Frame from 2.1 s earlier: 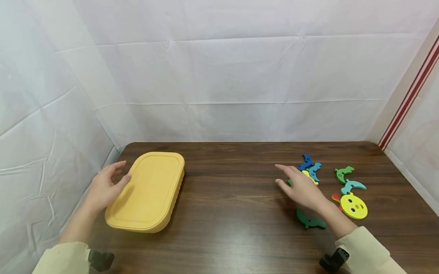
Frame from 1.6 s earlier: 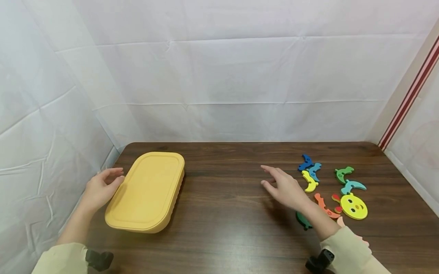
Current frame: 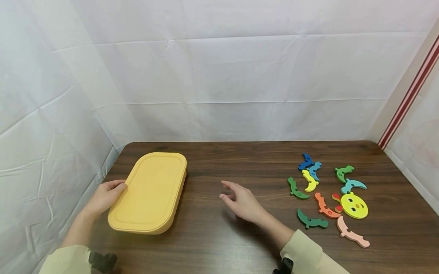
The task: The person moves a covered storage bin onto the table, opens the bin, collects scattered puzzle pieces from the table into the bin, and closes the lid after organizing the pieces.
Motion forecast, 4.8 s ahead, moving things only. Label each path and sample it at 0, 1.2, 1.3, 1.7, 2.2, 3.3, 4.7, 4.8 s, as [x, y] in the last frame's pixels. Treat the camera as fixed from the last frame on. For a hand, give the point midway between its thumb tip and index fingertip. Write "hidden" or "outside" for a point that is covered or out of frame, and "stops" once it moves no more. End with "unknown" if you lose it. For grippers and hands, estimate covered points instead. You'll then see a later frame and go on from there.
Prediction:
yellow plastic storage bin: [151, 198] [171, 199] [173, 199] [178, 199] [182, 198] [199, 196] [233, 193] [235, 192]
yellow plastic lid: [150, 191] [170, 193] [172, 192] [178, 193] [181, 192] [199, 189] [233, 186] [235, 186]
left hand: [128, 180] [147, 183] [149, 184] [155, 184] [157, 184] [175, 181] [205, 179] [207, 179]
right hand: [217, 186] [202, 188] [202, 187] [203, 186] [205, 185] [222, 184] [253, 183] [255, 183]

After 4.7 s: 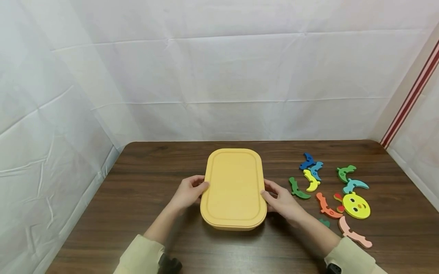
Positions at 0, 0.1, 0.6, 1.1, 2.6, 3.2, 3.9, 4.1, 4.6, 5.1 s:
yellow plastic storage bin: [234, 193] [236, 192] [245, 193] [251, 193] stops
yellow plastic lid: [234, 186] [236, 186] [245, 187] [250, 187] stops
left hand: [206, 179] [208, 179] [216, 179] [221, 179] [225, 189] [230, 207] stops
right hand: [254, 183] [255, 183] [265, 183] [271, 183] [264, 193] [262, 209] [260, 215] [260, 215] [260, 216] [261, 212]

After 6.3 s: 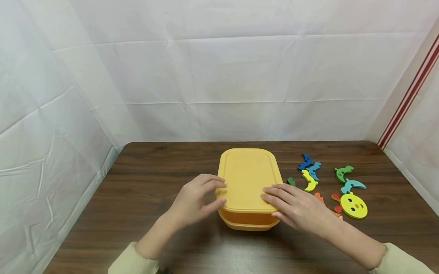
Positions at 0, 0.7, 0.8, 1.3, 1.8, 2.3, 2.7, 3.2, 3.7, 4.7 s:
left hand: [221, 190] [210, 172] [211, 171] [214, 169] [217, 172] stops

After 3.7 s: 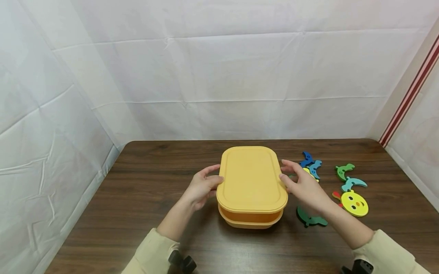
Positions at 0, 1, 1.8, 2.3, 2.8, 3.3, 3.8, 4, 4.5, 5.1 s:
yellow plastic lid: [251, 179] [250, 181] [249, 179] [240, 178] [229, 177] [216, 177] [202, 176] [196, 176] [180, 175] [168, 180]
left hand: [218, 170] [219, 172] [217, 171] [209, 171] [199, 171] [187, 171] [173, 172] [168, 172] [154, 173] [143, 176]
right hand: [273, 166] [271, 170] [270, 170] [262, 168] [251, 167] [239, 167] [225, 166] [221, 166] [207, 164] [197, 168]

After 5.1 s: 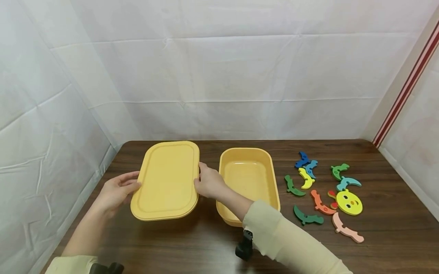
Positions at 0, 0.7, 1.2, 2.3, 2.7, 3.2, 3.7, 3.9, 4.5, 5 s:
yellow plastic lid: [167, 180] [160, 191] [161, 195] [162, 200] stops
left hand: [141, 175] [136, 187] [137, 191] [138, 195] [138, 194] [139, 187] [148, 182] [154, 182] [172, 177] [188, 176]
right hand: [195, 168] [187, 180] [187, 186] [188, 193] [184, 192] [180, 192] [183, 191] [185, 190] [196, 187] [213, 181]

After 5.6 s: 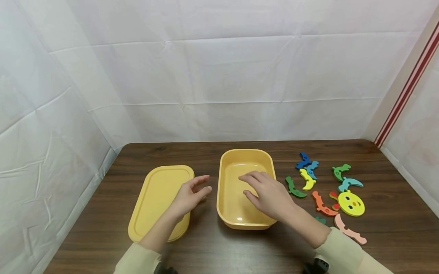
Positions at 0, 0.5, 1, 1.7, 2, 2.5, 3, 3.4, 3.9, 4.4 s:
dark green curved puzzle piece: [315, 220] [315, 220] [315, 220] [315, 220] [315, 220] [315, 220] [303, 219] [303, 218] [302, 216] [301, 204]
left hand: [207, 180] [215, 182] stops
right hand: [236, 183] [254, 181] [270, 186] [284, 198] [284, 206] [287, 215] [288, 215] [288, 215] [288, 213] [285, 201]

